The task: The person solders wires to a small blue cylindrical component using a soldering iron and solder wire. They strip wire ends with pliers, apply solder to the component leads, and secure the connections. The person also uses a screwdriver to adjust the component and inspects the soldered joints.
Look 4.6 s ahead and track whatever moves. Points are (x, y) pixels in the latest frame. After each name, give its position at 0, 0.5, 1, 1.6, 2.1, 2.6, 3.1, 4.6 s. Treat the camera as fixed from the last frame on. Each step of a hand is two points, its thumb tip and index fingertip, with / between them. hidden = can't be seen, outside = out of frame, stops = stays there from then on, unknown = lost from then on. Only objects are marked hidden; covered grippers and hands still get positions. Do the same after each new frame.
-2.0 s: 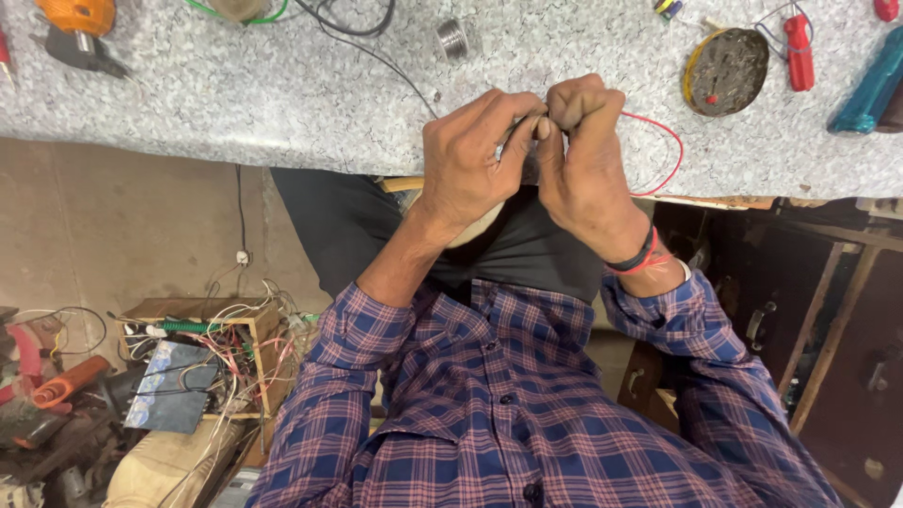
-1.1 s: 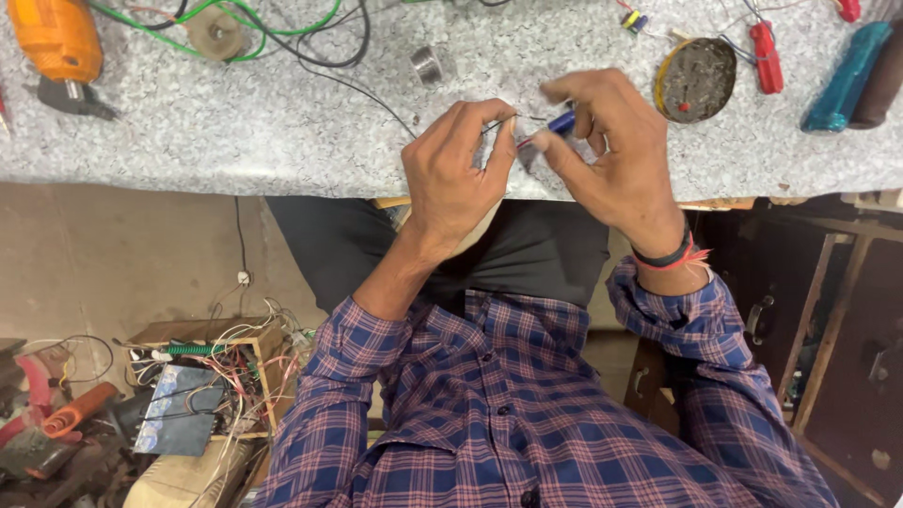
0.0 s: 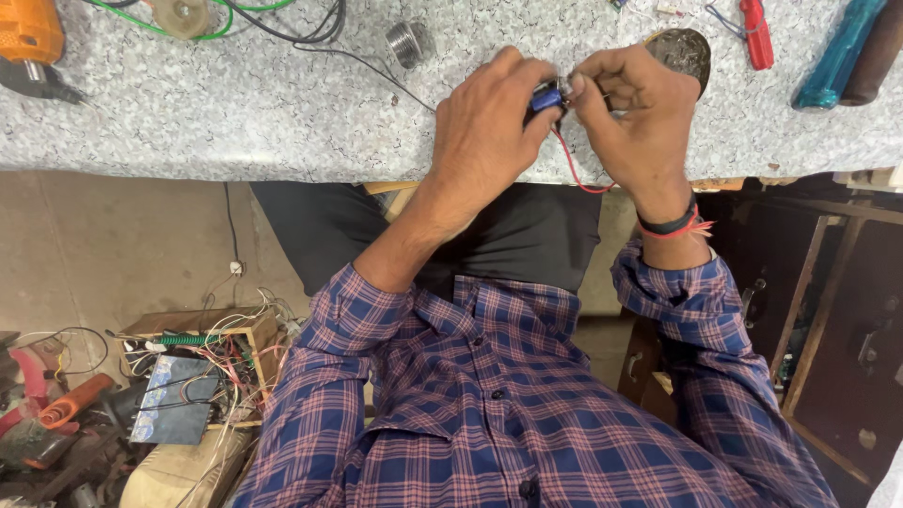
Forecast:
blue cylindrical component with red and black wires: (546, 99) (531, 111) (535, 122) (533, 122) (529, 120) (528, 126) (519, 129) (517, 113)
left hand: (557, 115)/(548, 80) (537, 128)/(529, 65) (548, 135)/(540, 82) (545, 132)/(533, 82) (545, 128)/(532, 87) (542, 133)/(540, 99) (528, 144)/(526, 106) (531, 118)/(515, 92)
right hand: (579, 78)/(585, 73) (584, 82)/(586, 78) (577, 97)/(578, 91) (578, 99)/(577, 93) (564, 103)/(567, 99) (555, 89)/(568, 90) (547, 118)/(553, 126) (543, 101)/(550, 102)

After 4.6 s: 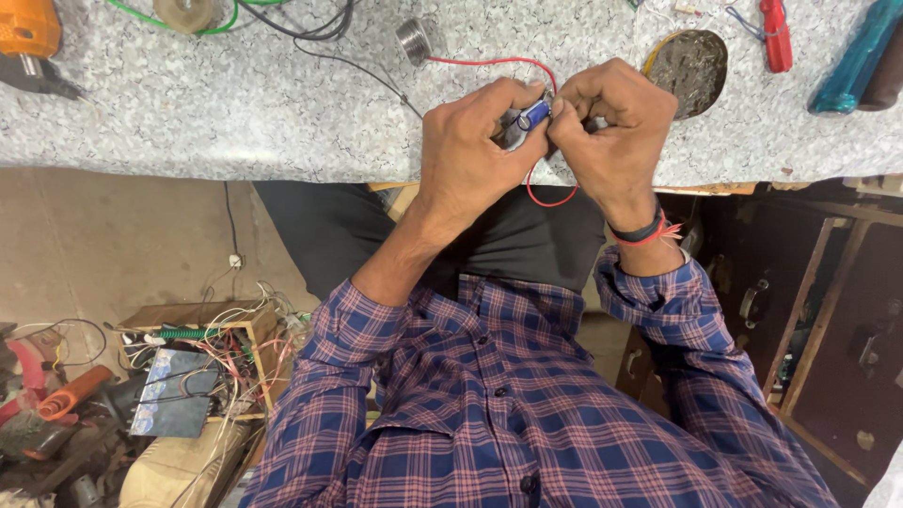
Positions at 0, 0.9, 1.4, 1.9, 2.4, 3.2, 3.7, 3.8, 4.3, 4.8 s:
blue cylindrical component with red and black wires: (533, 116) (520, 123) (520, 120) (524, 105) (518, 104) (510, 116) (499, 102) (498, 103) (502, 107) (502, 95)
left hand: (548, 121)/(533, 95) (516, 142)/(526, 103) (516, 144)/(521, 107) (523, 143)/(524, 95) (528, 125)/(527, 90) (520, 141)/(523, 100) (512, 128)/(513, 81) (507, 129)/(507, 87) (513, 128)/(512, 85) (517, 114)/(516, 75)
right hand: (561, 103)/(568, 105) (551, 116)/(564, 101) (526, 124)/(544, 110) (542, 108)/(552, 106) (546, 114)/(549, 107) (552, 99)/(541, 114) (530, 109)/(537, 99) (532, 105)/(534, 98) (536, 99)/(528, 111) (699, 81)/(699, 87)

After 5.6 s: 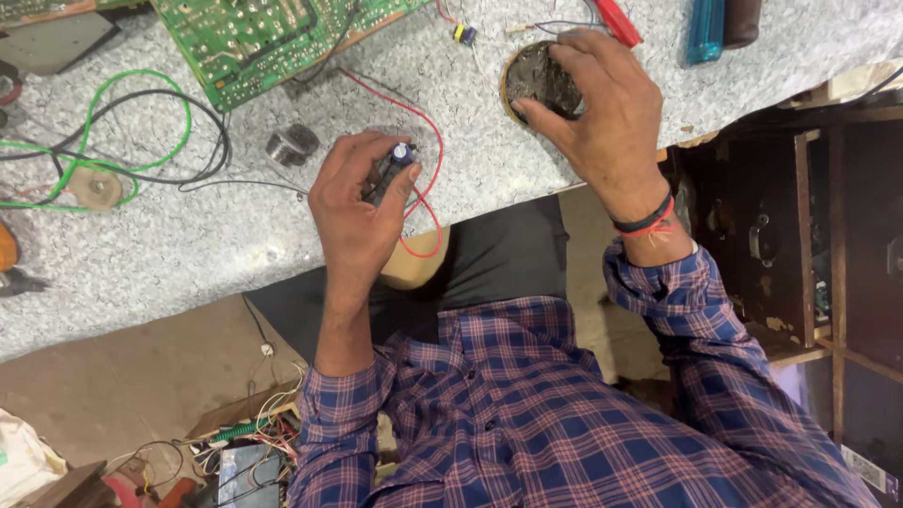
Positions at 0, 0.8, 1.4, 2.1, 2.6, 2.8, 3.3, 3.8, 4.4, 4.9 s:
blue cylindrical component with red and black wires: (402, 154) (398, 152) (461, 132) (499, 106) (498, 109) (496, 107) (388, 147) (382, 140) stops
red-handled screwdriver: (614, 17) (605, 7) (723, 48) (616, 70) (616, 69) (627, 68) (502, 147) (475, 131) (479, 133) (490, 136)
left hand: (416, 170)/(401, 141) (415, 168)/(398, 140) (471, 154)/(470, 106) (510, 127)/(513, 66) (507, 130)/(513, 72) (507, 128)/(511, 73) (409, 160)/(392, 137) (406, 151)/(386, 129) stops
right hand: (529, 108)/(560, 57) (600, 22)/(615, 5) (708, 48)/(718, 44) (604, 58)/(602, 49) (599, 57)/(594, 51) (617, 54)/(607, 50) (496, 151)/(500, 140) (479, 143)/(475, 139) (491, 143)/(481, 139) (495, 145)/(485, 149)

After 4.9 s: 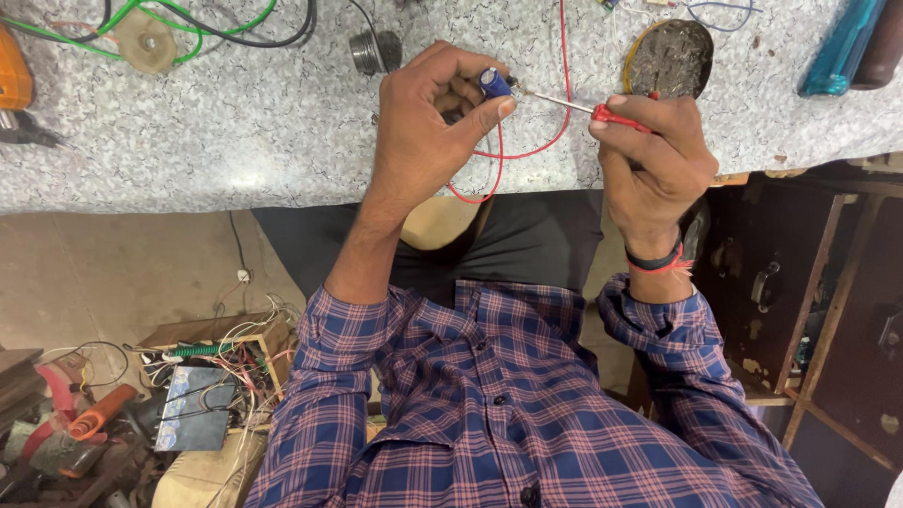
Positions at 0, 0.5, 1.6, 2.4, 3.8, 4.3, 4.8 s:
blue cylindrical component with red and black wires: (494, 83) (495, 82) (494, 82) (498, 88) (493, 102) stops
red-handled screwdriver: (604, 114) (606, 115) (587, 119) (584, 115) (585, 101) stops
spool of solder wire: (374, 52) (374, 52) (374, 52) (374, 52) (337, 69) (296, 73) (220, 144)
left hand: (512, 104)/(503, 80) (512, 102)/(504, 78) (512, 103)/(497, 77) (515, 108)/(503, 82) (338, 97)/(329, 57) (332, 108)/(305, 72) (225, 160)/(234, 131)
right hand: (600, 126)/(597, 127) (599, 121)/(599, 124) (594, 123)/(603, 107) (588, 126)/(593, 116) unknown

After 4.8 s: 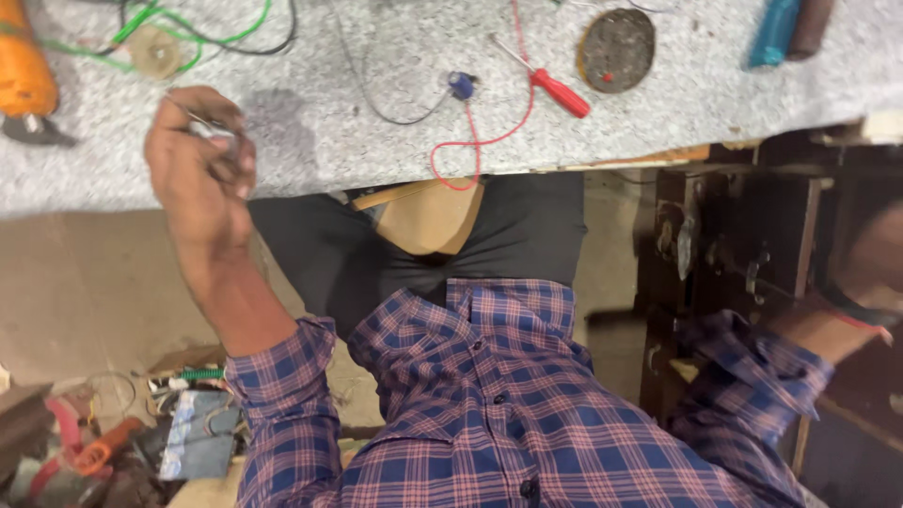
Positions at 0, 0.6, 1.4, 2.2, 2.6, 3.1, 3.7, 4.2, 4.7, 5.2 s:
spool of solder wire: (214, 134) (437, 124) (496, 116) (498, 113) (496, 109) (429, 106) stops
red and black soldering iron: hidden (693, 117) (661, 106) (659, 110) (658, 111) (628, 105) (579, 102) stops
left hand: (215, 133)/(223, 108) (471, 104)/(471, 83) (523, 90)/(514, 82) (524, 87)/(514, 83) (518, 80)/(508, 76) (467, 102)/(437, 56) (460, 88)/(442, 73) stops

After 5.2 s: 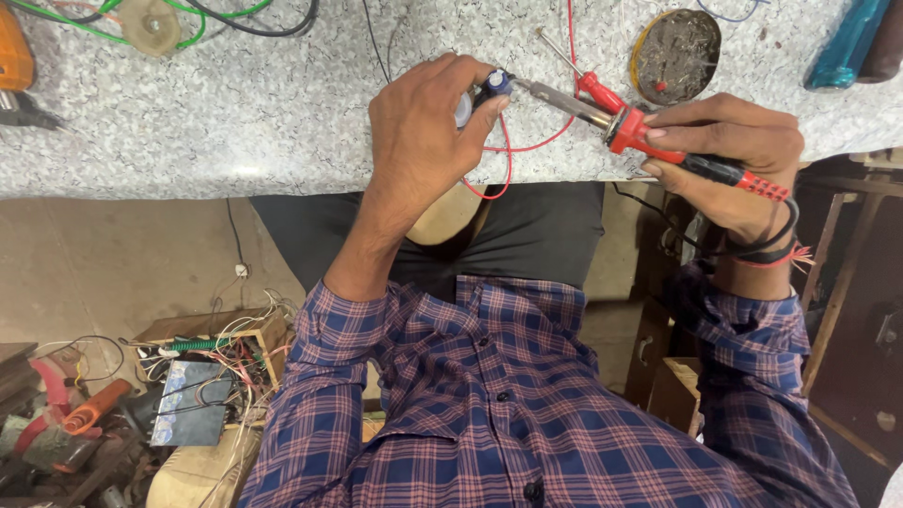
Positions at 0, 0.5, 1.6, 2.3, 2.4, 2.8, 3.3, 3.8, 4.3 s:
spool of solder wire: (463, 109) (463, 108) (463, 108) (464, 111) (463, 112) (437, 111) hidden hidden hidden
red and black soldering iron: (631, 130) (633, 128) (631, 130) (620, 140) (618, 144) (690, 116) (685, 96) stops
left hand: (503, 103)/(487, 84) (504, 103)/(487, 86) (504, 102)/(486, 85) (505, 105)/(488, 88) (504, 107)/(488, 90) (465, 97)/(449, 61) (493, 78)/(497, 20) (520, 73)/(535, 12) (525, 68)/(539, 12)
right hand: (646, 165)/(655, 132) (653, 159)/(664, 130) (648, 163)/(655, 135) (640, 178)/(642, 148) (640, 177)/(643, 152) (714, 138)/(722, 118) (746, 95)/(704, 98) stops

